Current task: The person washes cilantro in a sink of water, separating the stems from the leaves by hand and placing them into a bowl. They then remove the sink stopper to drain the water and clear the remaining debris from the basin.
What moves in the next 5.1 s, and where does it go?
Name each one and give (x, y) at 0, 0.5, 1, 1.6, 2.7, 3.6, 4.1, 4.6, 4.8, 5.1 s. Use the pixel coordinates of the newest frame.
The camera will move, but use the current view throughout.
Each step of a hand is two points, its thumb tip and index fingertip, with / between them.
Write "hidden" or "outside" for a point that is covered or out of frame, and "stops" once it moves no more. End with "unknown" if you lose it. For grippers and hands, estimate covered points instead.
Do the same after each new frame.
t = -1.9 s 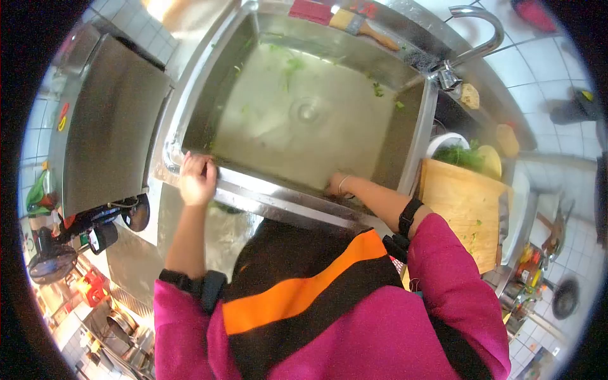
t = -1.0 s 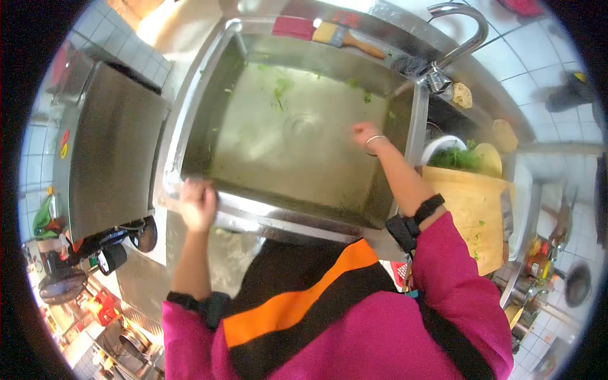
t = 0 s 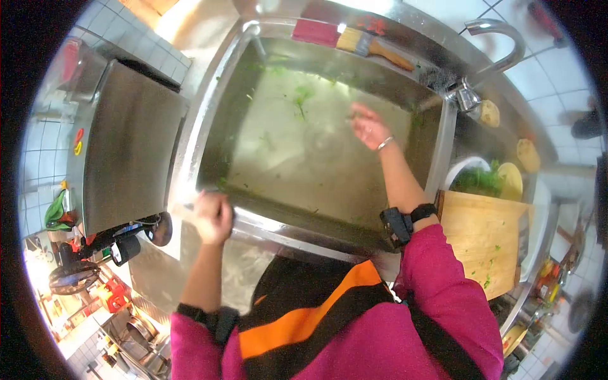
leafy cilantro sprig: (392, 112) (392, 112) (392, 112) (392, 112) (392, 112) (392, 112) (300, 142) (293, 154) (287, 160) (295, 158)
right hand: (358, 121)/(353, 107) (337, 119)/(341, 115) (309, 94)/(309, 91) (321, 163)/(314, 161) (359, 105)/(357, 98) (268, 186)/(269, 183) (300, 149)/(298, 145) (296, 146)/(270, 158) (295, 171)/(271, 161) (300, 178)/(295, 178)

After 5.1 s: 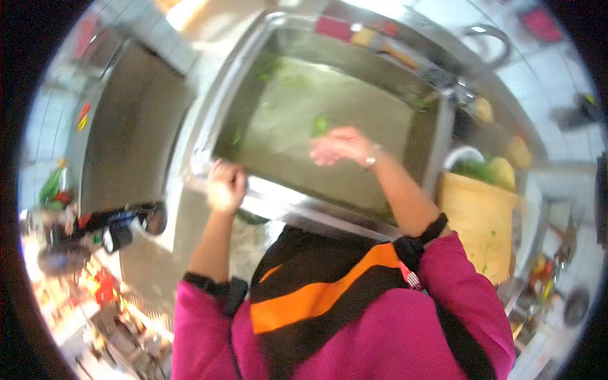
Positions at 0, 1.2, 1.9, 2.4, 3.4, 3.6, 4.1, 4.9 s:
leafy cilantro sprig: (320, 125) (399, 184) stops
thin cilantro stem piece: hidden hidden (331, 96) (353, 109) (403, 144) hidden hidden hidden
right hand: (321, 147)/(314, 148) (312, 170)/(307, 163) (337, 101)/(336, 97) (335, 136)/(334, 133) (410, 145)/(409, 144) (478, 145)/(479, 142) (401, 126)/(400, 127) (458, 126)/(460, 117)

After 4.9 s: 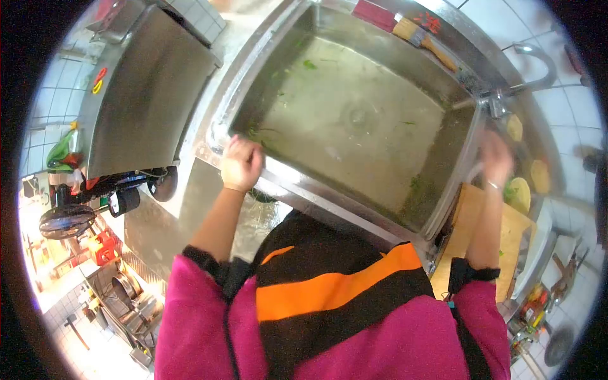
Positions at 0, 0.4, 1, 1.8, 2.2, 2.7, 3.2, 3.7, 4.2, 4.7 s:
thin cilantro stem piece: hidden hidden hidden (414, 139) (511, 177) hidden hidden hidden hidden hidden
right hand: (489, 141)/(492, 132) (506, 152)/(509, 146) (272, 118)/(274, 114) (423, 142)/(423, 138) (503, 188)/(505, 184) (421, 137)/(420, 138) (334, 183)/(327, 179) (323, 138)/(325, 122) (359, 128)/(360, 121) (352, 120)/(354, 119)

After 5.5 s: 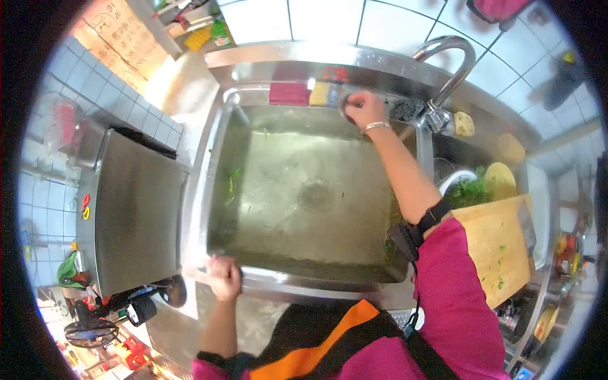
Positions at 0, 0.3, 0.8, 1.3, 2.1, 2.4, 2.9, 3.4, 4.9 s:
round metal sink stopper: (351, 106) (373, 102) (383, 102) stops
right hand: (351, 107)/(352, 100) (377, 98)/(377, 94) (263, 113)/(259, 101) (302, 180)/(299, 165) (417, 107)/(415, 109) (421, 109)/(421, 110) (408, 124)/(406, 124) (407, 112)/(410, 112) (423, 121)/(421, 122)

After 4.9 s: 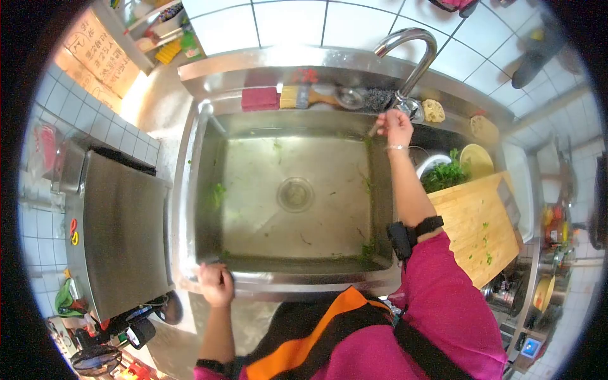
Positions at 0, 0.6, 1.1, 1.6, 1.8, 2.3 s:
right hand: (391, 112)/(389, 113) (335, 188)/(341, 184) (299, 189)/(287, 188) (369, 247)/(367, 239) (340, 260)/(344, 257) (352, 202)/(354, 191)

